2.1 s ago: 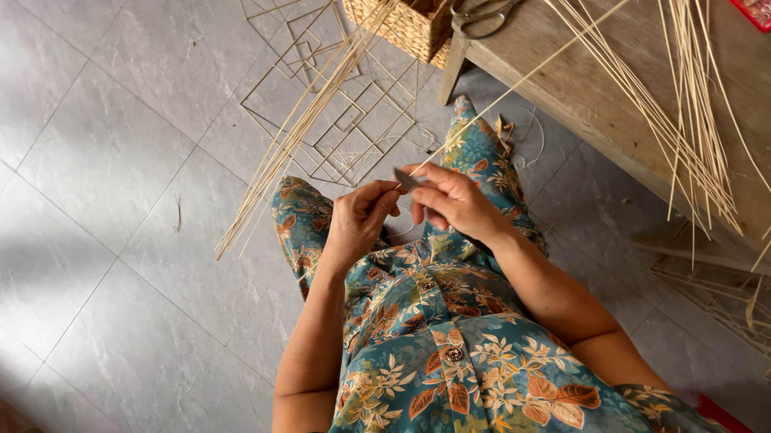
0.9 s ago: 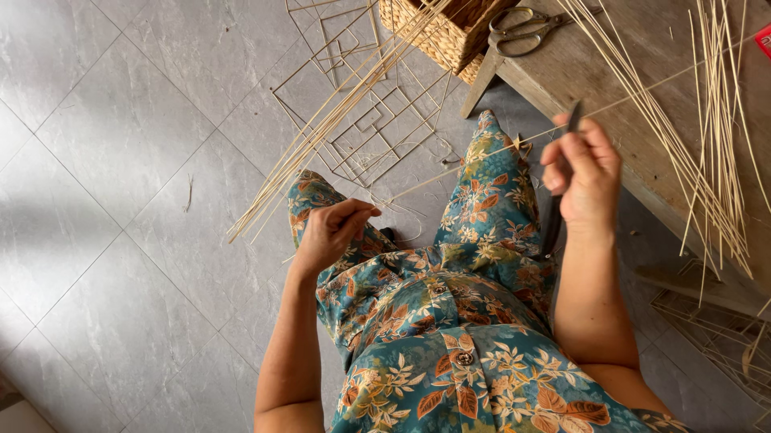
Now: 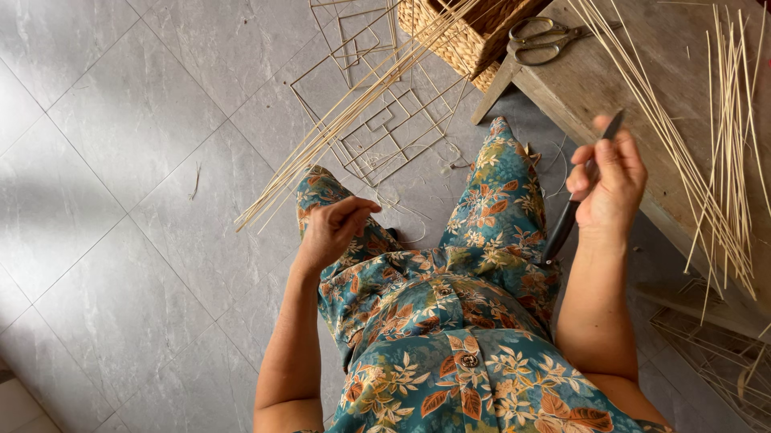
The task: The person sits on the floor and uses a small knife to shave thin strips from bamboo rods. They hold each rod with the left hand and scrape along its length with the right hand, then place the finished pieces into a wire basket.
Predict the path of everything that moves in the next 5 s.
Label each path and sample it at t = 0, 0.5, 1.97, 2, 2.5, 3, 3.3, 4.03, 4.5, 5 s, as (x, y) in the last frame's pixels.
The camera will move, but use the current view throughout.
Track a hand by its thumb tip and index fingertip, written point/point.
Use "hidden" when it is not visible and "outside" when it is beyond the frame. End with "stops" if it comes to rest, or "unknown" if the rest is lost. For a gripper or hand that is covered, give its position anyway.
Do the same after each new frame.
small knife with dark handle: (583, 186) (477, 211) (470, 215) (470, 215) (563, 185) (476, 203) (509, 183) (497, 190) (480, 201) (528, 183)
thin bamboo strip: (595, 119) (579, 108) (581, 91) (582, 100) (578, 131) (627, 113) (554, 117) (535, 123) (524, 119) (534, 127)
left hand: (370, 208)/(379, 206) (425, 200)/(432, 197) (426, 190)/(433, 185) (430, 189)/(436, 185) (383, 200)/(390, 197) (424, 187)/(433, 182) (414, 187)/(423, 185) (407, 198)/(412, 194) (412, 190)/(415, 183) (396, 199)/(399, 192)
right hand: (599, 135)/(592, 122) (460, 188)/(449, 176) (455, 194)/(446, 170) (450, 195)/(440, 175) (576, 138)/(574, 118) (459, 185)/(449, 167) (496, 158)/(485, 149) (480, 168)/(466, 163) (463, 185)/(456, 152) (524, 141)/(515, 135)

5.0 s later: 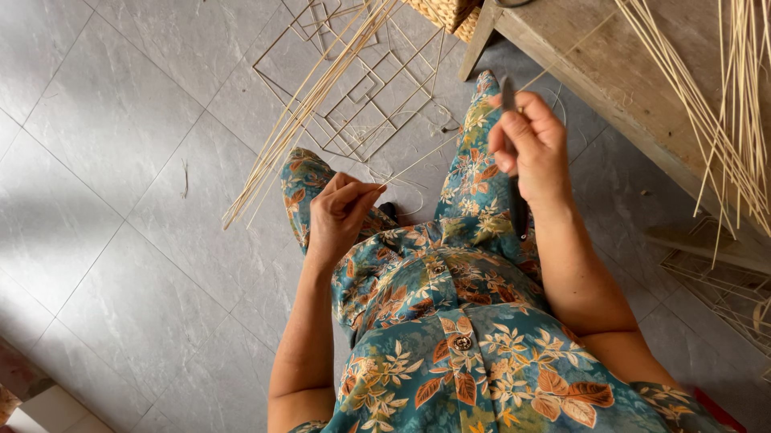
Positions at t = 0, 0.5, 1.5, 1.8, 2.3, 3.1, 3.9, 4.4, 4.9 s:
small knife with dark handle: (513, 156) (468, 175) (528, 152) (473, 185) (486, 171) (474, 174) (507, 165) (514, 149) (679, 111)
thin bamboo strip: (512, 94) (498, 87) (514, 99) (491, 103) (488, 101) (417, 156) (327, 193) hidden hidden
left hand: (378, 192)/(380, 184) (386, 191)/(387, 182) (357, 196)/(359, 190) (352, 197)/(352, 188) (341, 196)/(327, 159) (383, 185)/(393, 180) (319, 132)/(329, 120) outside (351, 118)/(355, 102)
right hand: (504, 111)/(493, 105) (444, 160)/(431, 152) (521, 105)/(510, 94) (453, 151)/(438, 137) (465, 133)/(453, 119) (455, 140)/(441, 129) (494, 119)/(483, 110) (488, 121)/(481, 117) (674, 66)/(668, 68)

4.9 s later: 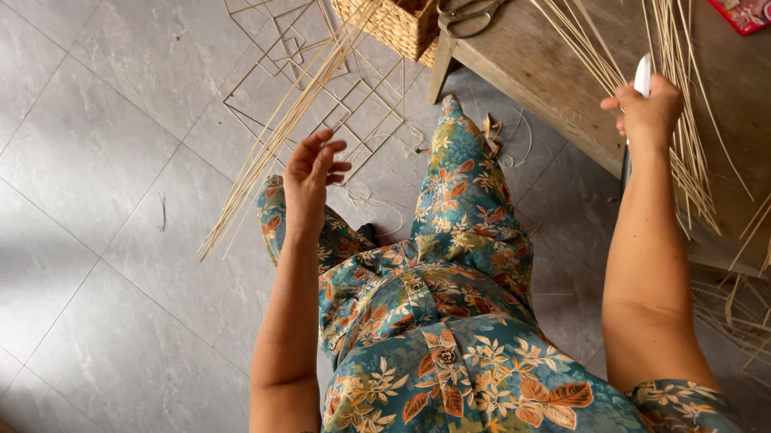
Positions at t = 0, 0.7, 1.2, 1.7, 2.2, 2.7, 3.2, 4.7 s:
small knife with dark handle: (634, 126) (593, 154) (493, 199) (472, 197) (438, 184) (467, 169) (534, 146) (476, 193)
thin bamboo strip: hidden hidden (293, 126) (291, 118) (430, 123) (403, 166) (360, 180) (401, 186)
left hand: (327, 146)/(331, 131) (262, 125)/(261, 119) (271, 115)/(271, 118) (293, 125)/(296, 121) (339, 220)/(344, 216) (359, 211)/(367, 207) (329, 221)/(339, 217) (367, 222)/(372, 215)
right hand: (625, 85)/(620, 87) (606, 92)/(587, 99) (487, 150)/(467, 160) (450, 166)/(434, 163) (413, 151)/(398, 135) (447, 132)/(436, 129) (537, 95)/(535, 69) (460, 152)/(449, 138)

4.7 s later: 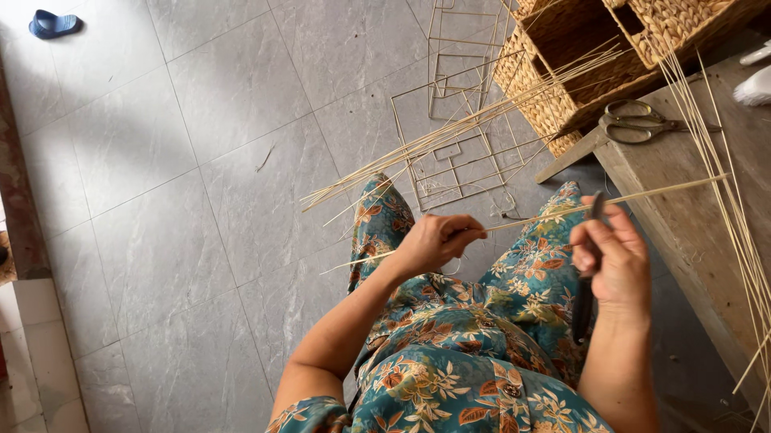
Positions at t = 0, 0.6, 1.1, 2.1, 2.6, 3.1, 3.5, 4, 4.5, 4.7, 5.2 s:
small knife with dark handle: (589, 265) (563, 255) (617, 253) (616, 255) (568, 267) (547, 264) (540, 262) (631, 257) (677, 266) (639, 258) (590, 243)
thin bamboo strip: (524, 221) (537, 194) (521, 214) (509, 215) (551, 207) (549, 211) (534, 212) (456, 230) (477, 228) (462, 200) (487, 220)
left hand: (480, 235)/(485, 232) (486, 214)/(490, 215) (465, 226)/(470, 228) (463, 226)/(468, 228) (489, 227)/(496, 229) (503, 232)/(502, 218) (502, 227)/(502, 224) (453, 231)/(453, 234) (445, 229)/(446, 231) (450, 209)/(452, 210) (479, 223)/(477, 226)
right hand: (595, 221)/(589, 205) (553, 227)/(550, 195) (616, 214)/(610, 198) (625, 215)/(621, 200) (564, 242)/(556, 209) (534, 229)/(529, 211) (529, 225)/(522, 211) (646, 214)/(643, 202) (707, 222)/(707, 212) (657, 221)/(659, 194) (595, 205)/(588, 191)

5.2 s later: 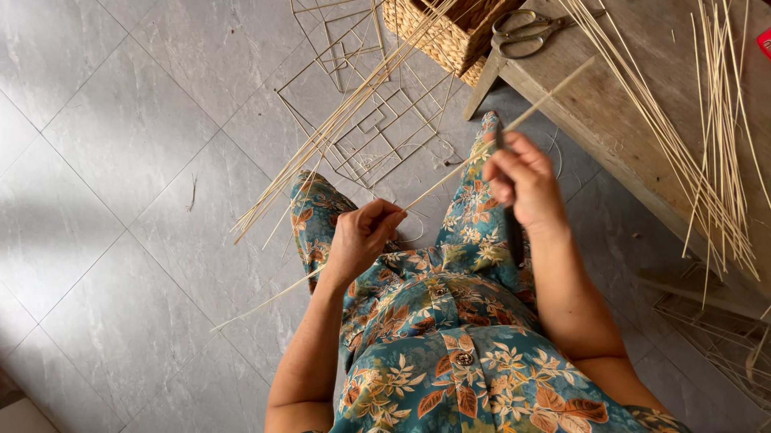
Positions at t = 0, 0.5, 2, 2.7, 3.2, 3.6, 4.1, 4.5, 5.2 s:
small knife with dark handle: (508, 192) (531, 200) (512, 208) (482, 231) (504, 224) (565, 193) (486, 229) (533, 206) (500, 222)
thin bamboo strip: (407, 207) (411, 186) (495, 157) (484, 179) (482, 174) (471, 165) (483, 172) (485, 174) (492, 171)
left hand: (400, 214)/(400, 215) (391, 208)/(392, 207) (403, 216)/(407, 214) (439, 211)/(441, 205) (415, 220)/(419, 217) (390, 226)/(397, 225) (420, 215)/(423, 214) (388, 230)/(391, 226) (419, 211)/(423, 209)
right hand: (500, 155)/(489, 143) (524, 162)/(515, 137) (496, 171)/(483, 162) (464, 205)/(450, 186) (488, 182)/(479, 174) (578, 144)/(579, 119) (465, 193)/(454, 180) (530, 160)/(523, 149) (485, 185)/(473, 168)

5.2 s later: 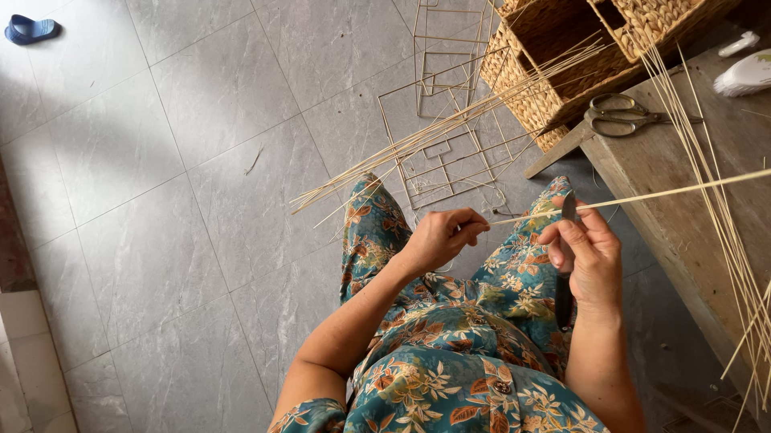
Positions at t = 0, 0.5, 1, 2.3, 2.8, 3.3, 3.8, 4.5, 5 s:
small knife with dark handle: (566, 259) (584, 257) (543, 252) (560, 238) (562, 242) (558, 244) (570, 253) (567, 222) (638, 273)
thin bamboo strip: (572, 209) (574, 208) (544, 170) (563, 181) (550, 171) (525, 185) (531, 191) (551, 181) (530, 179)
left hand: (487, 226)/(489, 225) (467, 236)/(471, 235) (477, 220)/(479, 221) (471, 220)/(472, 221) (512, 202)/(516, 204) (472, 194)/(472, 189) (498, 199)/(502, 204) (502, 198)/(502, 198) (505, 192)/(508, 197)
right hand: (563, 220)/(555, 202) (586, 216)/(580, 204) (529, 230)/(523, 198) (551, 202)/(543, 183) (551, 212)/(561, 178) (556, 209)/(560, 184) (569, 218)/(571, 195) (553, 199)/(559, 171) (647, 227)/(649, 218)

